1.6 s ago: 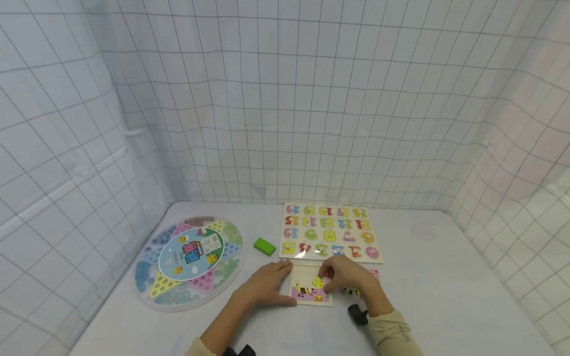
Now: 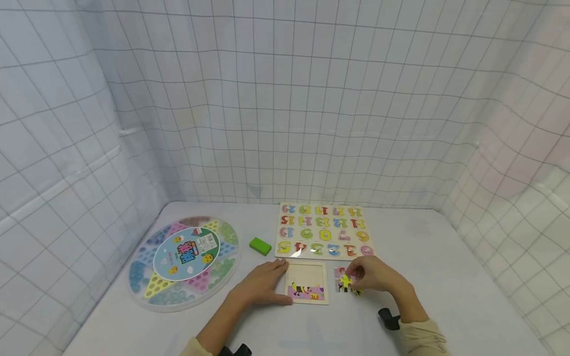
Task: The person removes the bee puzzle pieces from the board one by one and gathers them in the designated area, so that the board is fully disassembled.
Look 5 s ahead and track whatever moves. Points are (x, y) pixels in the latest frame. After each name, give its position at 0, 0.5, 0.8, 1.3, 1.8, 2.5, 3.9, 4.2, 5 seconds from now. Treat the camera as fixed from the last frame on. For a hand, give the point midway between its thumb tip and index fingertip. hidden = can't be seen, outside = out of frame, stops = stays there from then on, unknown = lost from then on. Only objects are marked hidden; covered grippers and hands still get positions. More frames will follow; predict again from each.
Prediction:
yellow bee-face puzzle piece: (346, 281) (360, 287) (365, 287) (368, 287) stops
right hand: (340, 283) (354, 287) (361, 288) (362, 288) (363, 289) (355, 286) (286, 291) stops

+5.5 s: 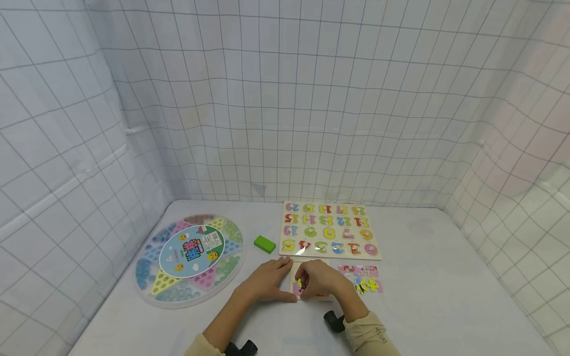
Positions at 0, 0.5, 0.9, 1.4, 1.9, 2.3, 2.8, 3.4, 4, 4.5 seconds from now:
pink bee-tail corner puzzle piece: (299, 287) (300, 286) (317, 285) (338, 291) (347, 295) stops
right hand: (290, 289) (291, 288) (309, 288) (328, 293) (336, 298) (338, 299) (338, 300) (330, 294) (301, 288) (301, 292)

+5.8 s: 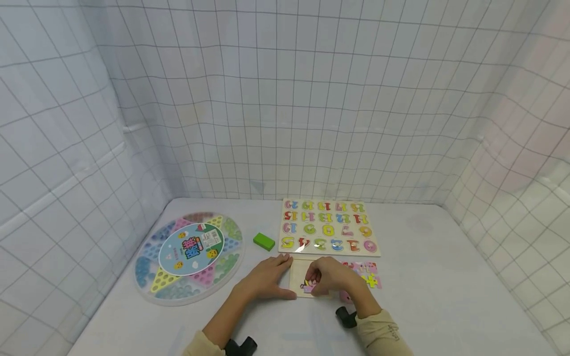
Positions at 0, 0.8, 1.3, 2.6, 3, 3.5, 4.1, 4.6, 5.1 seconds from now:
pink bee-belly edge puzzle piece: (309, 287) (341, 283) (359, 292) (360, 295) (356, 297) stops
right hand: (302, 288) (331, 285) (348, 294) (350, 297) (327, 289) (311, 285) stops

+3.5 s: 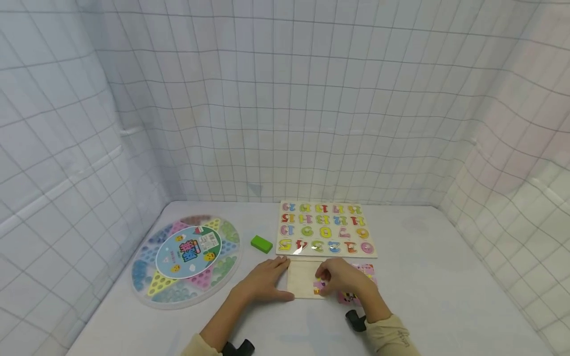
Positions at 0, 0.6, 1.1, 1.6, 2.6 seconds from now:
pink honey-pot corner puzzle piece: (319, 289) (319, 288) (320, 288) (321, 287) (368, 295)
right hand: (309, 287) (310, 288) (311, 289) (312, 288) (357, 295)

